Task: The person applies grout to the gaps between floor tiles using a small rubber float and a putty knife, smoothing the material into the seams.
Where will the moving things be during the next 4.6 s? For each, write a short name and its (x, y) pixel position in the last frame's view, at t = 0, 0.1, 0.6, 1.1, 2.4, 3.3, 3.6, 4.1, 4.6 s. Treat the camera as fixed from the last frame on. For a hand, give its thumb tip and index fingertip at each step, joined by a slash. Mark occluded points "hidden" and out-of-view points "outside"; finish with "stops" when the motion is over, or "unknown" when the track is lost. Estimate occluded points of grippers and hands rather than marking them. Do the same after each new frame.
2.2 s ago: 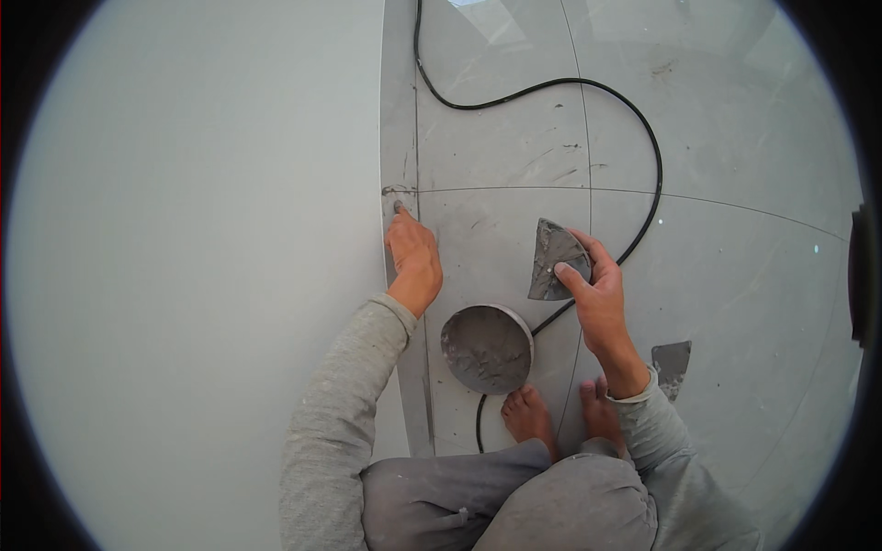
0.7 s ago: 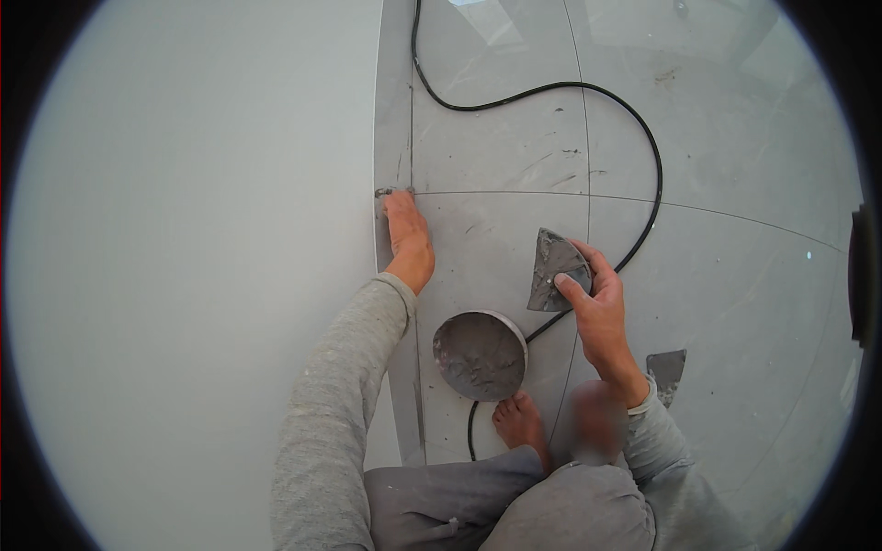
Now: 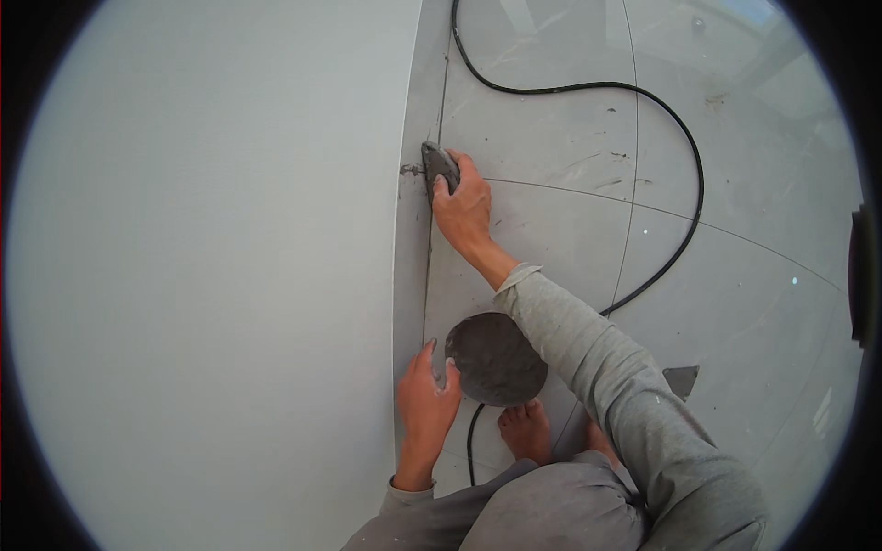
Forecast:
small grey rubber float: (438, 168) (437, 171) (429, 180) (434, 207) (438, 214) (453, 205) (450, 188) (457, 216) (566, 330)
round bowl of grey grout: (496, 358) (496, 358) (496, 358) (496, 358) (496, 358) (496, 358) (496, 358) (496, 358) (514, 339)
left hand: (449, 358)/(429, 338) (446, 365)/(430, 347) (440, 364)/(428, 347) (439, 361)/(428, 344) (440, 361)/(428, 343) (444, 363)/(435, 345) (439, 374)/(429, 357) (442, 362)/(427, 341) (459, 338)/(464, 314)
right hand: (440, 175)/(448, 150) (440, 178)/(444, 152) (437, 190)/(433, 165) (440, 209)/(438, 183) (444, 217)/(440, 194) (452, 200)/(459, 174) (451, 187)/(458, 162) (461, 215)/(461, 184) (574, 375)/(545, 361)

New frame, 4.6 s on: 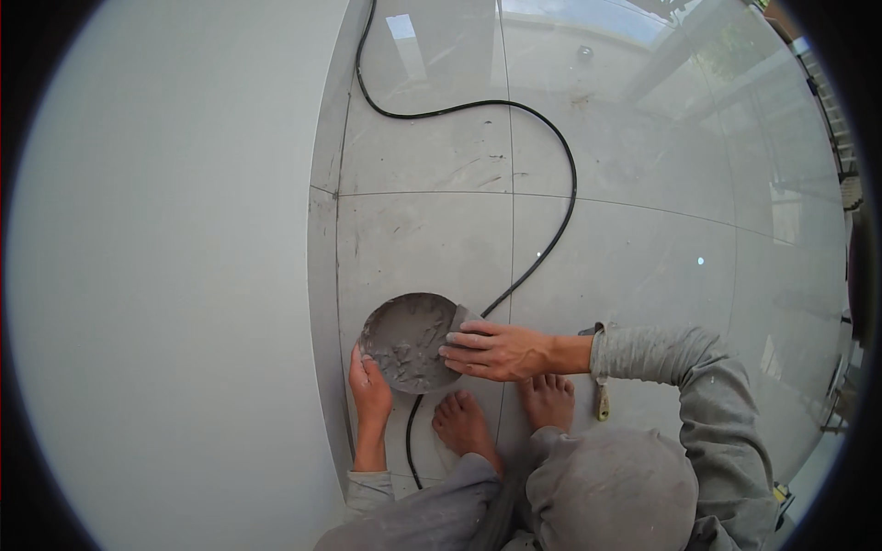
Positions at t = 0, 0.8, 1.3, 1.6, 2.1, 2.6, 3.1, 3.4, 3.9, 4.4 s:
small grey rubber float: (462, 328) (558, 406) (540, 411) (636, 368) (618, 512) (596, 546) (454, 538) (544, 506) outside outside
round bowl of grey grout: (413, 342) (384, 292) (477, 298) (467, 291) (465, 258) (706, 328) (707, 416) (686, 457) (663, 519) (668, 541)
left hand: (369, 353)/(371, 332) (311, 264)/(318, 242) (383, 241)/(404, 218) (372, 230)/(391, 205) (391, 154)/(401, 146) (775, 304)/(747, 247) (757, 432)/(753, 407) (729, 467)/(725, 447) (707, 491)/(686, 491) (697, 501)/(679, 500)
right hand: (480, 367)/(448, 358) (565, 415)/(580, 391) (548, 420)/(562, 392) (644, 374)/(657, 352) (629, 514)/(634, 498) outside/(606, 546) (451, 545)/(455, 540) (539, 511)/(540, 508) outside outside

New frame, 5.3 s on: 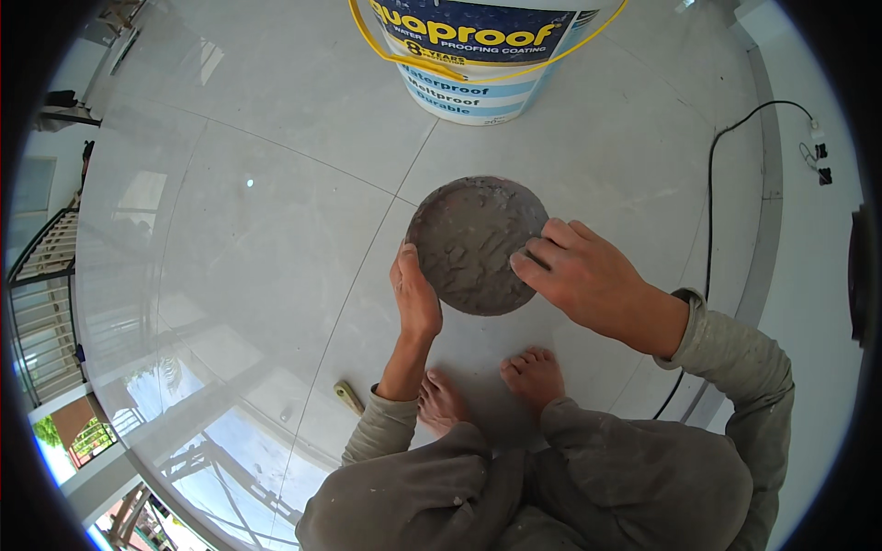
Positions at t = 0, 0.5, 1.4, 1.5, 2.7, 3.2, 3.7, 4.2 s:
small grey rubber float: (533, 252) (532, 239) (498, 283) (495, 281) (478, 326) (491, 285) (523, 284) (478, 285)
round bowl of grey grout: (478, 245) (478, 264) (485, 275) (485, 275) (450, 253) (434, 235) (411, 229) (429, 237)
left hand: (406, 241)/(425, 226) (411, 233)/(438, 227) (414, 257)/(439, 244) (414, 257)/(440, 244) (378, 255)/(403, 239) (358, 245)/(383, 229) (344, 253)/(362, 229) (362, 253)/(386, 239)
right hand: (544, 273)/(528, 256) (538, 255)/(522, 236) (500, 291)/(493, 263) (499, 290)/(491, 262) (507, 353)/(483, 335) (507, 329)/(489, 290) (539, 281)/(532, 258) (491, 335)/(469, 306)

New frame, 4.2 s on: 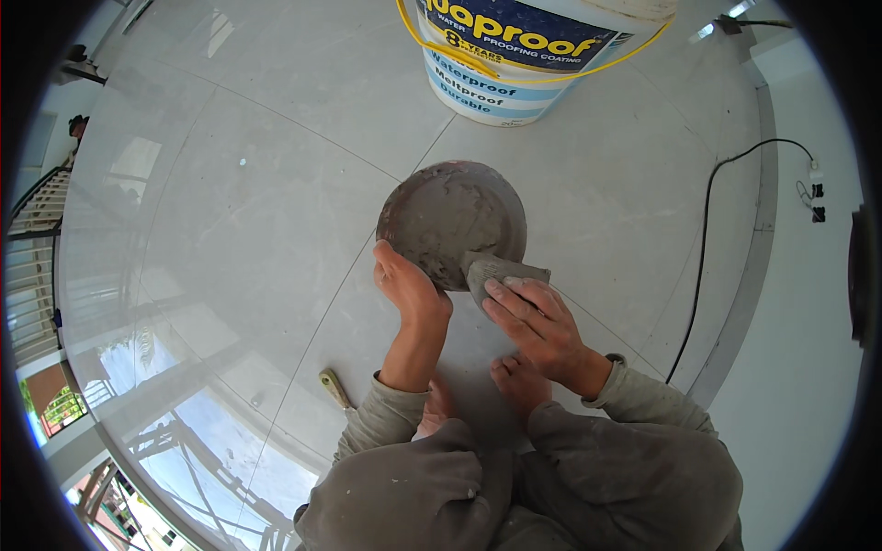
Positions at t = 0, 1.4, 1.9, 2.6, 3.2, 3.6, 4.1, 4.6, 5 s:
small grey rubber float: (502, 278) (506, 295) (551, 286) (543, 286) (635, 335) (635, 364) (625, 369) (629, 358) (587, 325)
round bowl of grey grout: (452, 226) (461, 245) (435, 257) (423, 274) stops
left hand: (382, 234)/(406, 223) (396, 248)/(417, 229) (373, 259)/(387, 240) (500, 266)/(482, 237) outside unknown
right hand: (509, 329)/(492, 297) (513, 295)/(507, 271) (572, 273)/(553, 259) (565, 276)/(547, 256) (644, 337)/(642, 319) (631, 373)/(647, 358) (614, 381)/(632, 367) (623, 365)/(639, 355) (579, 337)/(596, 316)

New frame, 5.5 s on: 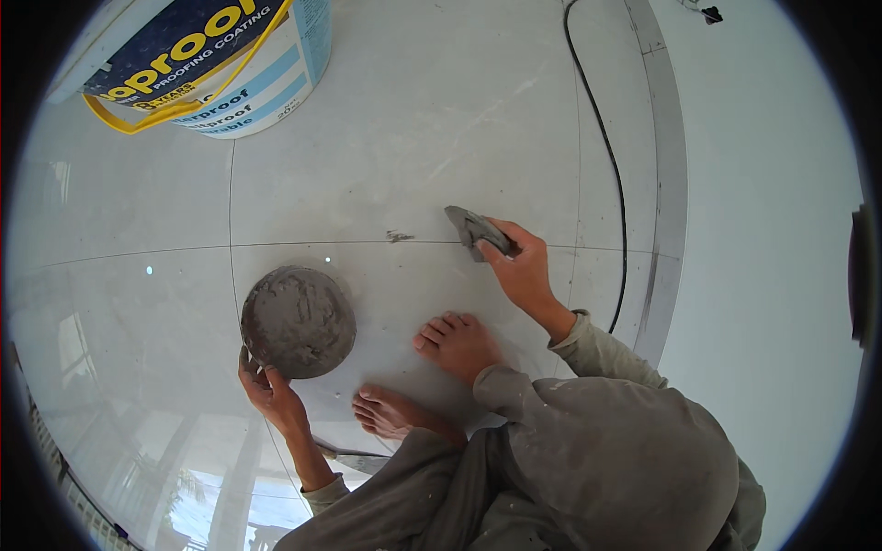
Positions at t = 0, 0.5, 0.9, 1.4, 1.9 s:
small grey rubber float: (477, 231) (557, 255) (452, 240) (416, 248) (445, 235)
round bowl of grey grout: (298, 322) (288, 333) (280, 345) stops
left hand: (266, 362)/(245, 342) (265, 372)/(246, 354) (265, 386)/(246, 373) (271, 387)/(252, 377) (272, 388)/(255, 380)
right hand: (481, 241)/(479, 220) (556, 270)/(560, 247) (447, 258)/(446, 226) (440, 268)/(410, 251) (448, 258)/(441, 224)

